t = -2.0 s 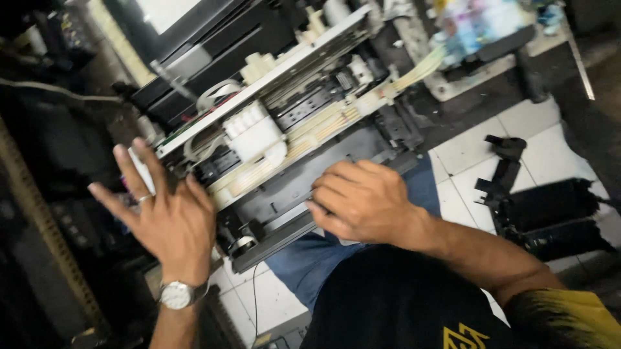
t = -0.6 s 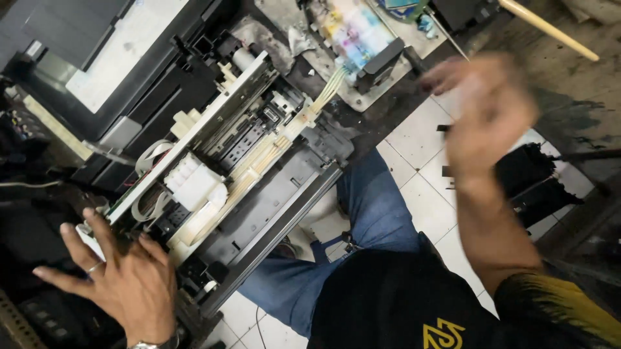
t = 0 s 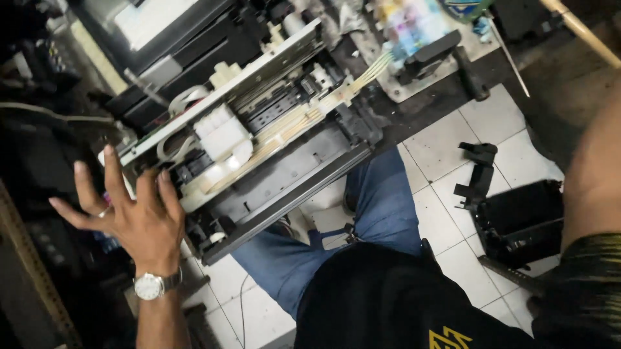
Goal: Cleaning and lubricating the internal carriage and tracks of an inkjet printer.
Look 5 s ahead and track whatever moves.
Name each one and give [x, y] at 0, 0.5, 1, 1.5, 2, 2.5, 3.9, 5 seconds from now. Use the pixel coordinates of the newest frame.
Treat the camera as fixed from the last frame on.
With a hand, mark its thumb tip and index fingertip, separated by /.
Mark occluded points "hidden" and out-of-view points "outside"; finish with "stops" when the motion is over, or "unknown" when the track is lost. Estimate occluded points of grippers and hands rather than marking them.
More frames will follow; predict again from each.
clear oil bottle with needle nozzle: hidden [479, 179] [464, 198] [535, 201] [527, 215] [505, 193] [429, 127] [445, 55]
left hand: [160, 170]/[157, 180] [466, 216]/[432, 153] [472, 164]/[474, 150] [601, 17]/[592, 18] [602, 40]/[611, 11] [464, 55]/[460, 60] [272, 177]/[259, 183] [301, 97]/[298, 104]

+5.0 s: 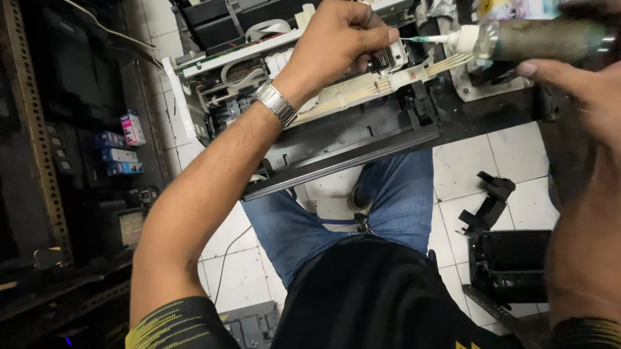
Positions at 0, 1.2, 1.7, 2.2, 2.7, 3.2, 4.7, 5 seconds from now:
clear oil bottle with needle nozzle: [539, 42] [539, 12] [483, 15] [463, 17] [445, 21] [443, 26] [459, 27] [454, 23]
opened inkjet printer: [315, 102] [315, 102] [315, 102] [315, 102] [291, 106] [285, 109] [294, 110] [296, 109]
left hand: [393, 37]/[385, 47] outside/[358, 3] [270, 22]/[261, 43] [215, 165]/[218, 172] [216, 161]/[222, 167] [220, 159]/[226, 168] [236, 161]/[241, 168] [241, 161]/[244, 168]
right hand: [530, 69]/[553, 27] [543, 30]/outside [472, 31]/outside [454, 31]/outside [428, 48]/outside [415, 36]/outside [430, 43]/outside [421, 35]/outside

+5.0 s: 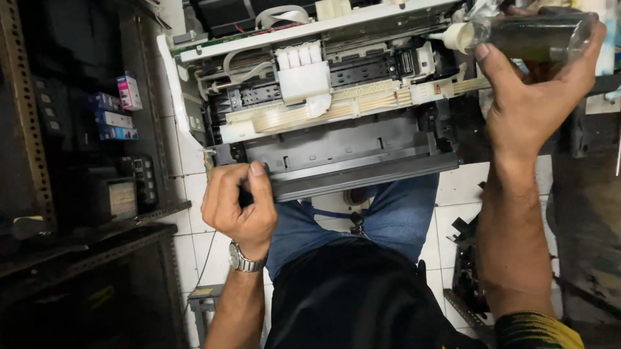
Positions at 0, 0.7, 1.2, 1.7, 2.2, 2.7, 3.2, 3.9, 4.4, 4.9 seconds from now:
clear oil bottle with needle nozzle: [529, 39] [516, 45] [514, 48] [505, 46] [500, 41] [504, 44] [498, 47] [502, 48] [508, 54] [520, 59]
right hand: [482, 43]/[559, 10] [473, 45]/[537, 21] [466, 49]/[533, 22] [461, 48]/[519, 27] [455, 42]/[516, 22] [459, 45]/[519, 23] [456, 48]/[510, 30] [455, 52]/[514, 32] [465, 54]/[535, 32] [475, 55]/[549, 36]

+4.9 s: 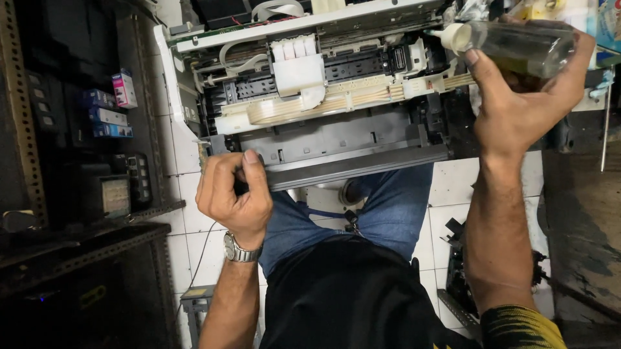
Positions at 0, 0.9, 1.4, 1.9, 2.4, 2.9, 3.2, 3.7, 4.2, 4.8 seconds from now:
clear oil bottle with needle nozzle: [514, 48] [509, 48] [517, 45] [520, 48] [514, 43] [513, 43] [527, 52] [522, 50] [500, 52] [515, 52]
right hand: [471, 46]/[542, 24] [466, 45]/[529, 26] [469, 42]/[534, 23] [482, 41]/[543, 24] [472, 39]/[533, 21] [476, 40]/[533, 26] [485, 49]/[560, 22] [480, 47]/[545, 24] [466, 43]/[520, 28] [477, 48]/[547, 24]

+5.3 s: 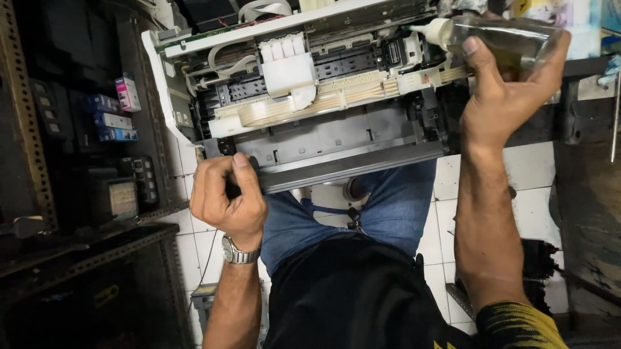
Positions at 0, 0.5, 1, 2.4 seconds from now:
clear oil bottle with needle nozzle: [502, 44] [517, 49] [509, 46] [497, 47]
right hand: [471, 39]/[534, 15] [483, 44]/[552, 20] [480, 38]/[535, 21] [459, 47]/[526, 27]

